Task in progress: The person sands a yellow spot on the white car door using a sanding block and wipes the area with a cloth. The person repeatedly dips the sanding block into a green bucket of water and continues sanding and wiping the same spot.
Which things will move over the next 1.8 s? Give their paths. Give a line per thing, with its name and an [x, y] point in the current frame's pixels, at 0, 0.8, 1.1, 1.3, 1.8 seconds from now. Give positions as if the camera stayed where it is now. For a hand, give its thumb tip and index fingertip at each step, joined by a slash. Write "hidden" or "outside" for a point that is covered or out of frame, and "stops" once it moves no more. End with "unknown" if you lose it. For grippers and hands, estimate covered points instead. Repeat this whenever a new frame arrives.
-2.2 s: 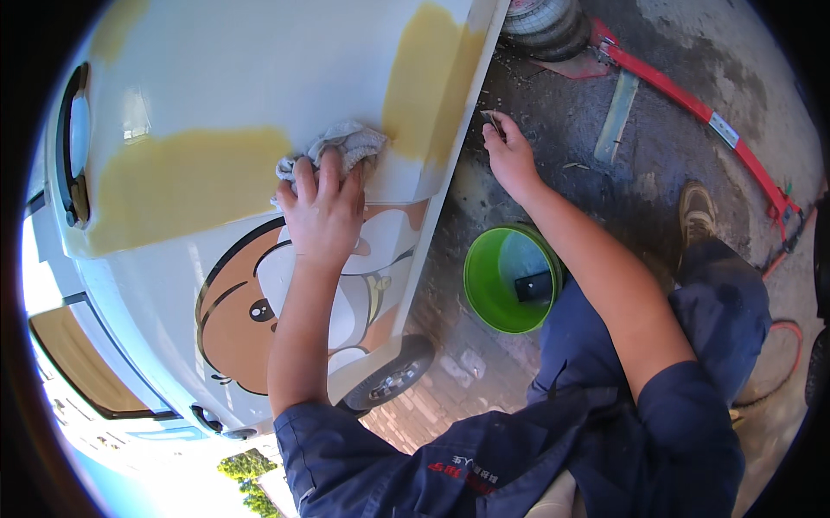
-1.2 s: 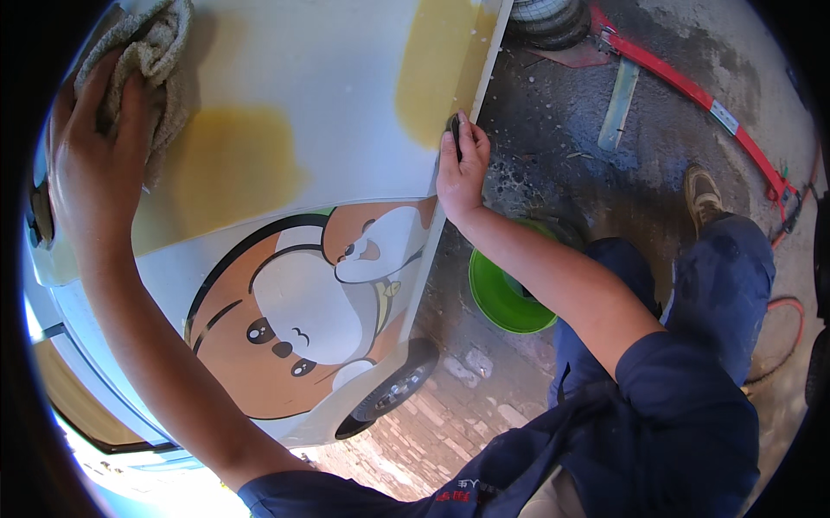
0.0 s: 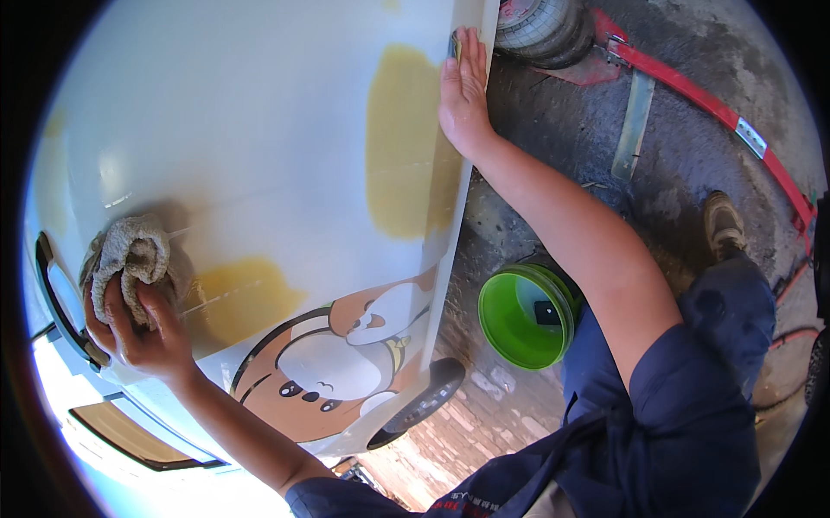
black sanding block with sandpaper: [455, 49] [454, 80] [476, 26] [453, 142] [462, 113]
right hand: [446, 87]/[459, 52] [444, 103]/[456, 68] [465, 42]/[481, 22] [441, 134]/[460, 101] [453, 133]/[468, 109]

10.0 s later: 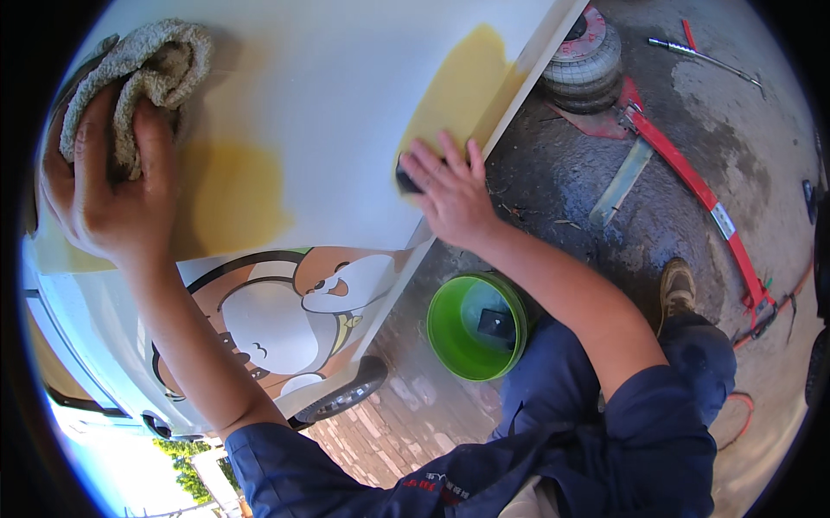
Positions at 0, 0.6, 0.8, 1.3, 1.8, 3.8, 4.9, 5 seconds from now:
grey-white cloth: [137, 84] [135, 80] [137, 87] [141, 82] [141, 84] [177, 92] [494, 235] [491, 229]
black sanding block with sandpaper: [410, 176] [498, 36] [395, 209] [444, 70] [506, 8] [402, 248] hidden hidden
left hand: [127, 102]/[107, 87] [125, 100]/[105, 89] [124, 102]/[102, 90] [139, 100]/[117, 83] [140, 101]/[115, 85] [198, 80]/[179, 41] [503, 265]/[490, 200] [470, 242]/[462, 178]
right hand: [415, 178]/[403, 138] [461, 99]/[472, 62] [408, 202]/[390, 168] [433, 124]/[426, 83] [484, 45]/[495, 12] [407, 275]/[404, 237] [503, 202]/[462, 201] [516, 195]/[481, 194]

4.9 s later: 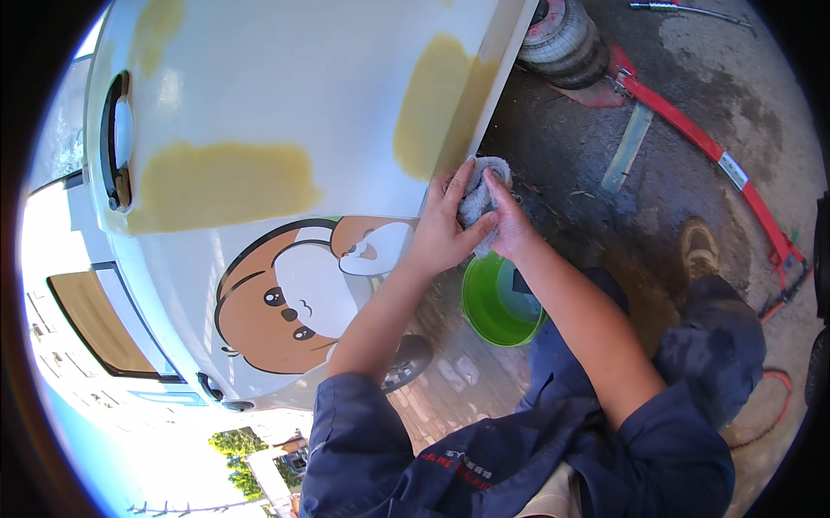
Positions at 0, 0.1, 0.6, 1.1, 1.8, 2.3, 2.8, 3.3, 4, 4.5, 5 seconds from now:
grey-white cloth: [485, 197] [487, 195] [509, 170] [532, 179] [512, 180] [449, 186] [352, 155] [197, 95] [177, 114] [182, 117] [183, 118]
black sanding block with sandpaper: hidden hidden hidden hidden hidden [464, 150] [460, 151] [447, 164] [484, 72] [503, 52] [473, 121]
left hand: [490, 219]/[473, 167] [465, 204]/[445, 152] [457, 120]/[440, 73] [485, 66]/[477, 21] [444, 192]/[433, 148] [459, 217]/[432, 188] [346, 170]/[322, 154] [187, 116]/[160, 95] [161, 138]/[135, 130] stops
right hand: [491, 170]/[461, 175] [502, 163]/[477, 167] [531, 137]/[508, 139] [555, 149]/[532, 147] [536, 148]/[513, 148] [457, 176]/[448, 155] [442, 158]/[455, 139] [432, 177]/[452, 151] [464, 101]/[486, 79] [481, 79]/[502, 65] [462, 127]/[484, 106]

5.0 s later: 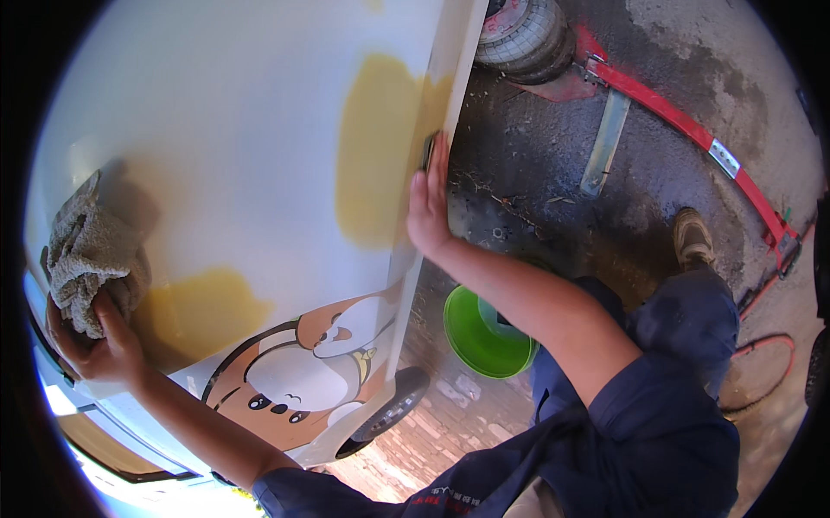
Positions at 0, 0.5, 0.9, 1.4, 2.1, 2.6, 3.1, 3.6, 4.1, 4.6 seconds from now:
black sanding block with sandpaper: [429, 153] [410, 187] [425, 104] [430, 68] [428, 160] [432, 120] [408, 150] [405, 173] [413, 176] [397, 260]
right hand: [418, 165]/[439, 130] [394, 193]/[413, 147] [411, 135]/[431, 93] [412, 117]/[433, 76] [413, 181]/[435, 142] [409, 189]/[432, 150] [390, 194]/[416, 151] [390, 206]/[412, 160] [397, 189]/[419, 146] [385, 252]/[403, 206]

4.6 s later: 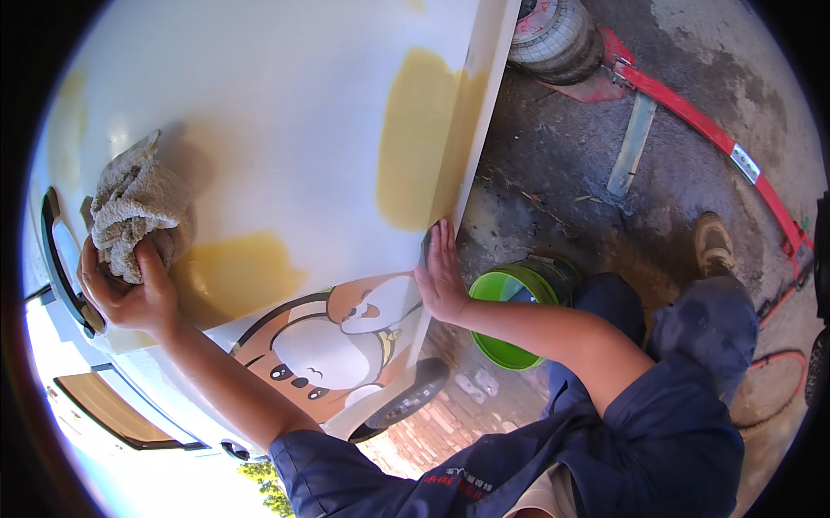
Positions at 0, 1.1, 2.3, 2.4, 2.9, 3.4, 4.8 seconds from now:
grey-white cloth: [136, 207] [132, 198] [136, 202] [135, 199] [137, 200] [263, 70] [571, 200]
black sanding block with sandpaper: [429, 243] [466, 130] [439, 179] [454, 115] [436, 172] [525, 108] hidden
left hand: [132, 235]/[92, 234] [122, 225]/[86, 232] [129, 225]/[91, 231] [126, 225]/[90, 233] [136, 222]/[98, 222] [260, 90]/[228, 49] [531, 269]/[541, 263]
right hand: [418, 235]/[438, 193] [443, 155]/[473, 125] [419, 219]/[448, 183] [431, 148]/[459, 113] [415, 193]/[443, 147] [541, 94]/[530, 81] [584, 160]/[552, 160]

